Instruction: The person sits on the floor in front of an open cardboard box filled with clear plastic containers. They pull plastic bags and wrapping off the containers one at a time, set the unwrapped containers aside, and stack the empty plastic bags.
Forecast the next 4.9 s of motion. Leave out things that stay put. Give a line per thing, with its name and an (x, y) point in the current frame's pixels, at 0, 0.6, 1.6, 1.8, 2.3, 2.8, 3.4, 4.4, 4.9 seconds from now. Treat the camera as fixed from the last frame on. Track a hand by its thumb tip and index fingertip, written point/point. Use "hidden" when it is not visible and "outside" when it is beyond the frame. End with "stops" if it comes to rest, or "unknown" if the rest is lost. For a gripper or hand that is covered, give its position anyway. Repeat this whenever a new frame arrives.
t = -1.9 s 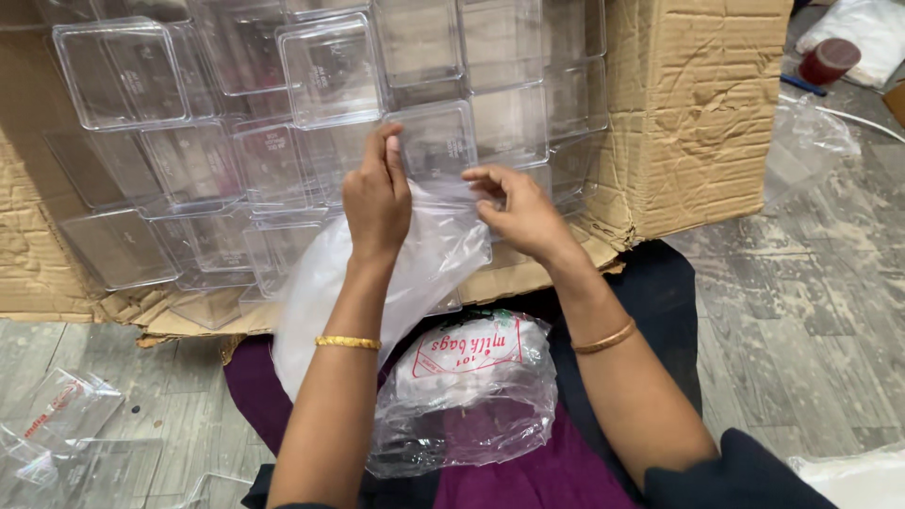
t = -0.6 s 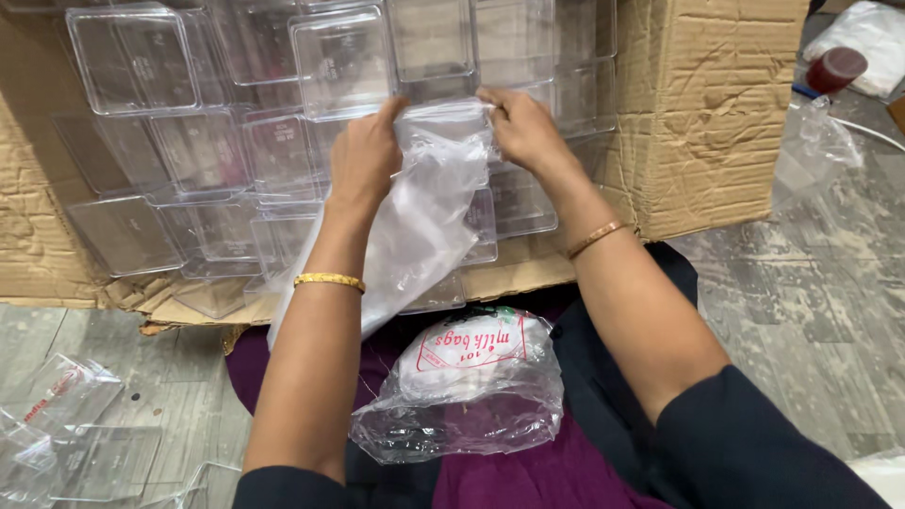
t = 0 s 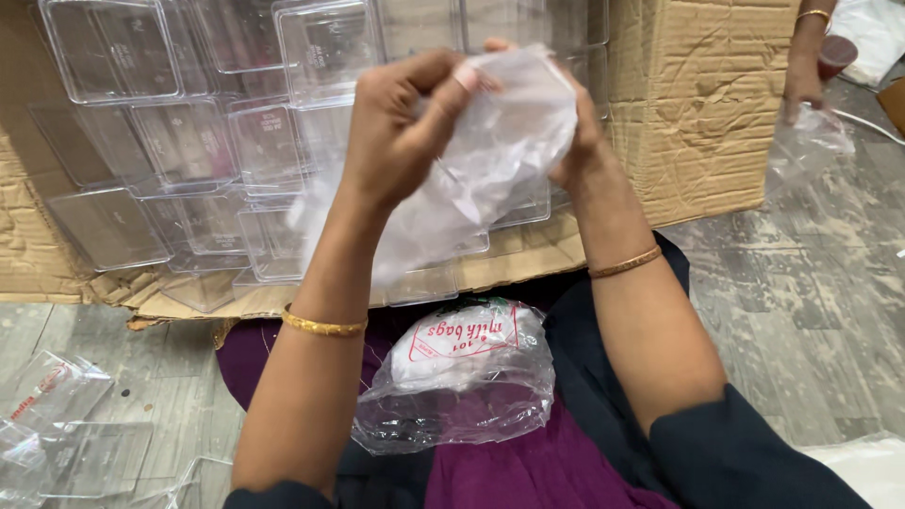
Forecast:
bundle of translucent plastic bags: (389, 219) (323, 235) (425, 245) (426, 235) (439, 233) (435, 244) (390, 283) (384, 247) (362, 266)
clear plastic bag: (502, 134) (562, 278) (575, 190) stops
clear plastic container: (509, 113) (563, 313) (548, 253) stops
clear plastic bag: hidden hidden hidden hidden hidden (477, 208) (461, 259) (509, 144) (488, 204)
clear plastic container: hidden hidden hidden hidden hidden hidden hidden (523, 137) (482, 233)
left hand: (464, 74)/(481, 85) (486, 80)/(476, 95) (441, 131)/(439, 113) (435, 121)/(425, 125) (451, 130)/(446, 127) (444, 116)/(433, 141) (408, 200)/(396, 195) (410, 86)/(414, 85) (412, 115)/(394, 103)
right hand: (546, 52)/(493, 47) (547, 140)/(499, 136) (470, 159)/(476, 151) (475, 152)/(478, 147) (481, 140)/(488, 138) (481, 128)/(482, 126) (513, 173)/(510, 168) (530, 95)/(476, 94) (522, 117)/(509, 144)

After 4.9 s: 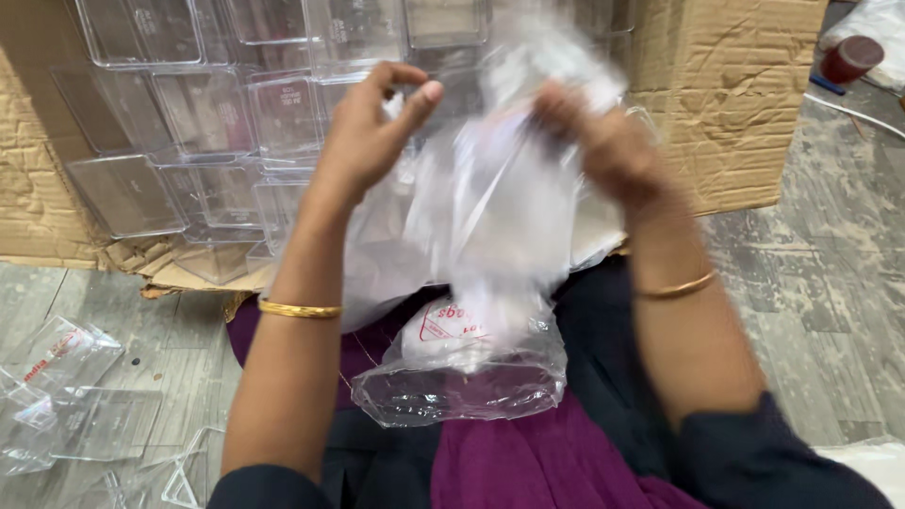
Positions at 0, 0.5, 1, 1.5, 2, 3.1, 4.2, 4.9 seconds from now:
bundle of translucent plastic bags: (379, 240) (411, 216) (408, 212) (405, 211) (356, 227) (386, 252) (377, 265) (380, 270)
clear plastic bag: (509, 184) (614, 105) (649, 74) stops
clear plastic container: (502, 212) (609, 126) (616, 102) stops
clear plastic bag: hidden hidden (438, 153) (426, 165) (402, 151) (452, 215) (435, 226) (438, 226)
clear plastic container: (356, 28) (356, 28) (356, 28) (356, 28) (352, 13) (470, 130) (463, 134) (464, 135)
left hand: (438, 90)/(419, 78) (411, 82)/(451, 104) (414, 99)/(425, 96) (310, 63)/(340, 89) (297, 73)/(319, 105) (440, 137)/(453, 129) (415, 127)/(457, 157) (421, 125)/(457, 161)
right hand: (550, 95)/(533, 124) (628, 3)/outside (470, 111)/(465, 109) (464, 93)/(476, 131) (352, 32)/outside (489, 166)/(506, 73) (476, 221)/(504, 55) (478, 225)/(509, 62)

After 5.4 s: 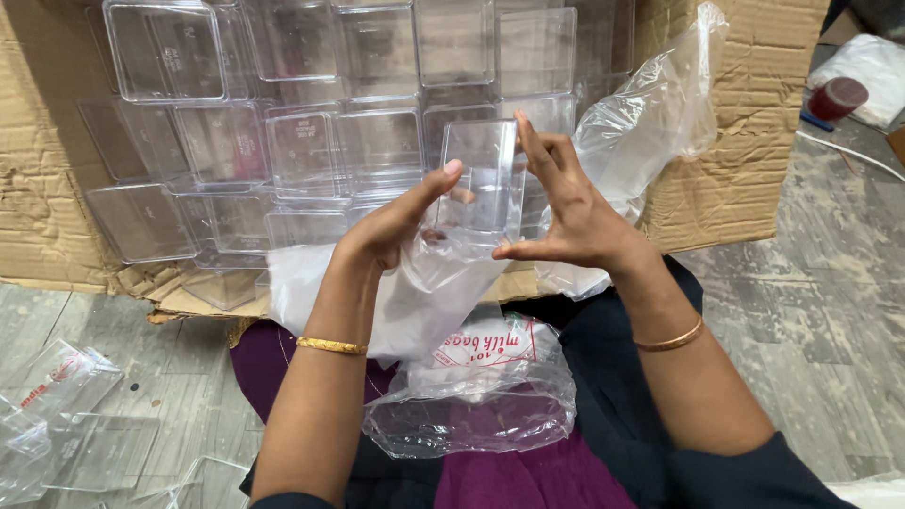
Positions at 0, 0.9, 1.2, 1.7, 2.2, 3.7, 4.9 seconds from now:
bundle of translucent plastic bags: (385, 300) (349, 308) (363, 299) (390, 297) (399, 291) (399, 320) (368, 317)
clear plastic bag: (450, 262) (459, 288) (460, 272) (471, 278) (471, 273) (429, 280) (478, 257)
clear plastic container: (481, 181) (511, 163) (502, 169) (523, 190) (526, 157) hidden (500, 229)
left hand: (450, 171)/(470, 203) (532, 206)/(457, 184) (511, 201)/(449, 181) (526, 225)/(478, 187) (532, 224)/(472, 194) (420, 201)/(435, 204) (438, 240)/(423, 251)
right hand: (495, 265)/(521, 121) (500, 233)/(560, 107) (496, 238)/(556, 112) (577, 165)/(530, 155) (614, 121)/(550, 130) (455, 242)/(443, 214) (557, 206)/(537, 209)

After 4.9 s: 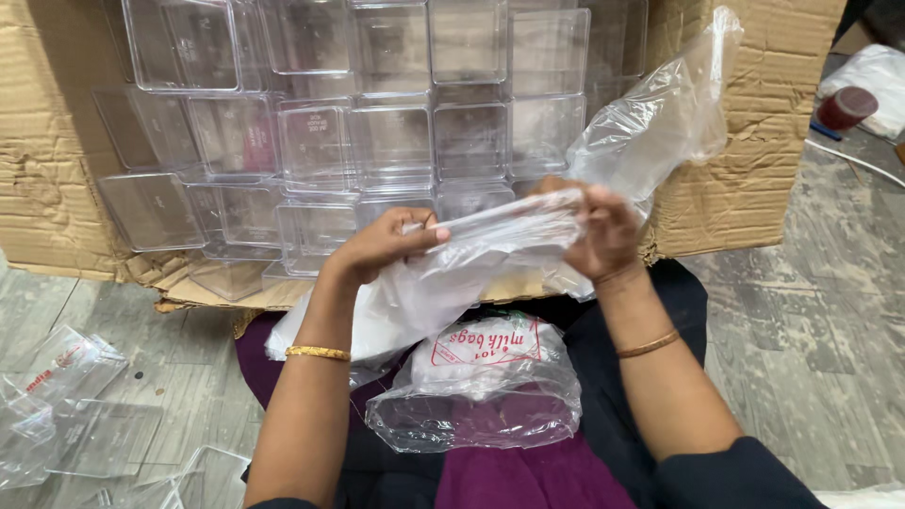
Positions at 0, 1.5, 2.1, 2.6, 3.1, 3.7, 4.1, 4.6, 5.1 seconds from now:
bundle of translucent plastic bags: (375, 311) (368, 245) (418, 253) (423, 255) (432, 252) (394, 271) (358, 259) (362, 260) (386, 226)
clear plastic bag: (488, 252) (472, 295) (506, 249) stops
clear plastic container: (509, 226) (487, 339) (517, 272) stops
clear plastic bag: hidden hidden hidden (444, 213) (457, 207) (461, 215) (413, 168) (436, 184) (469, 152)
clear plastic container: hidden hidden hidden hidden (390, 131) (390, 131) (390, 127) (412, 135) (475, 120)
left hand: (446, 236)/(431, 246) (481, 124)/(462, 135) (401, 114)/(446, 131) (438, 149)/(439, 146) (429, 144)/(424, 141) (373, 158)/(365, 174) (329, 136)/(349, 101) (364, 114)/(373, 89) (413, 71)/(421, 82)
right hand: (566, 205)/(546, 207) (483, 201)/(482, 221) (509, 149)/(516, 104) (458, 158)/(450, 153) (452, 156)/(458, 155) (516, 125)/(508, 132) (425, 111)/(409, 100) (468, 117)/(457, 101) (484, 89)/(457, 93)

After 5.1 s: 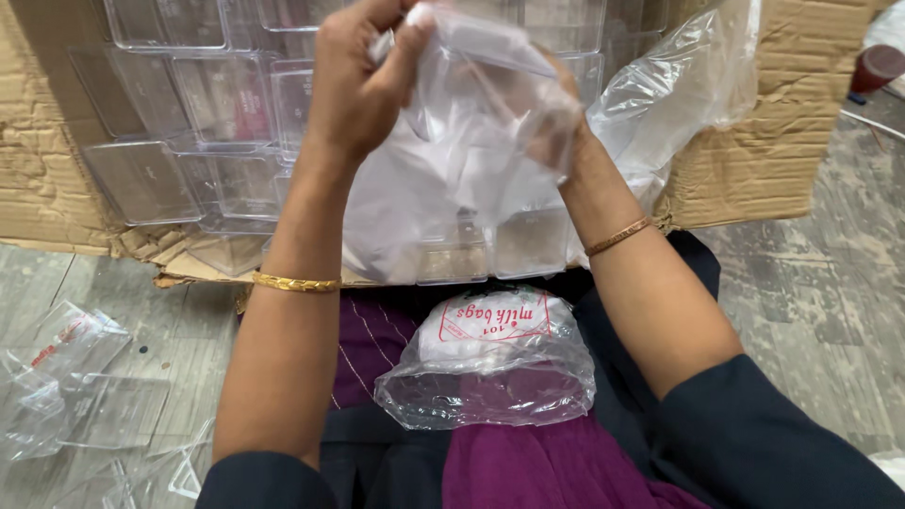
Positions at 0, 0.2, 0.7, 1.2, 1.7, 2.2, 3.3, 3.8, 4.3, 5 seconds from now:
bundle of translucent plastic bags: (393, 198) (388, 196) (356, 246) (355, 288) (345, 286) (339, 291) (332, 307) (340, 313) (328, 322) (320, 262)
clear plastic bag: (495, 113) (510, 117) (489, 199) (573, 138) (596, 123) stops
clear plastic container: (495, 78) (509, 96) (512, 215) (555, 165) (580, 168) stops
clear plastic container: hidden hidden hidden (410, 185) (411, 188) (409, 189) (449, 131) (457, 135) (443, 123) (437, 121)
left hand: (421, 21)/(429, 35) (413, 3)/outside (441, 111)/(431, 113) (417, 167)/(410, 159) (408, 180)/(390, 162) (407, 192)/(387, 162) (437, 209)/(410, 191) (439, 211)/(404, 219) (406, 207)/(372, 211) (400, 140)/(394, 137)
right hand: (498, 44)/(467, 49) (497, 45)/(463, 51) (487, 81)/(472, 116) (589, 84)/(609, 80) (436, 206)/(432, 157) (476, 292)/(452, 236) (468, 111)/(462, 80) (478, 127)/(475, 78) (475, 134)/(483, 76) (474, 133)/(477, 77)

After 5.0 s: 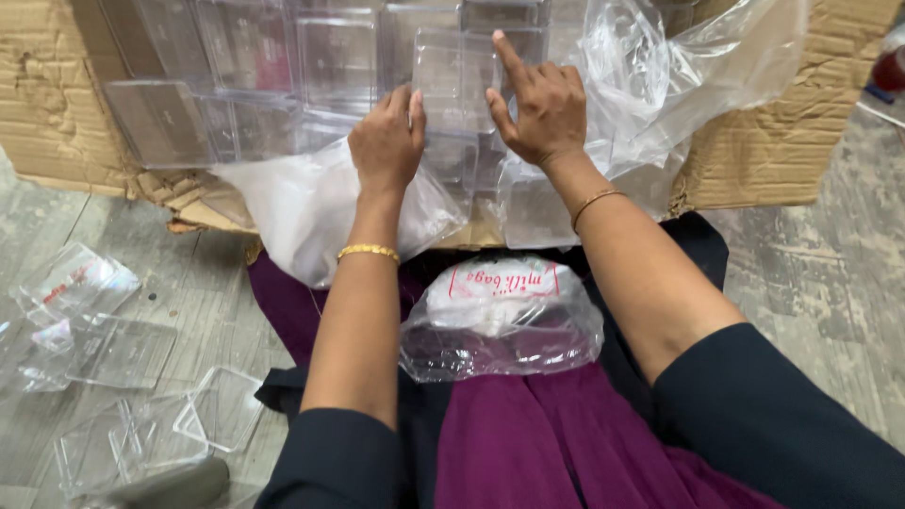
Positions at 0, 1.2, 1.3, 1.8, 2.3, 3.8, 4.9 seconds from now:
bundle of translucent plastic bags: (332, 212) (328, 212) (334, 211) (339, 209) (367, 194) (448, 172) (670, 208)
clear plastic bag: (728, 64) (728, 64) (728, 64) (728, 64) (728, 64) (826, 206) outside
clear plastic container: hidden hidden hidden hidden hidden (865, 231) (886, 179)
clear plastic container: (457, 81) (457, 80) (456, 80) (459, 81) (489, 67) (524, 78) (524, 78)
left hand: (420, 93)/(413, 92) (417, 92)/(409, 105) (418, 93)/(410, 104) (418, 94)/(411, 96) (401, 28)/(416, 31) (578, 135)/(577, 107) (820, 54)/(868, 4)
right hand: (493, 92)/(501, 33) (488, 93)/(498, 30) (488, 92)/(498, 31) (490, 95)/(502, 35) (438, 107)/(440, 40) (871, 149)/(862, 115) outside

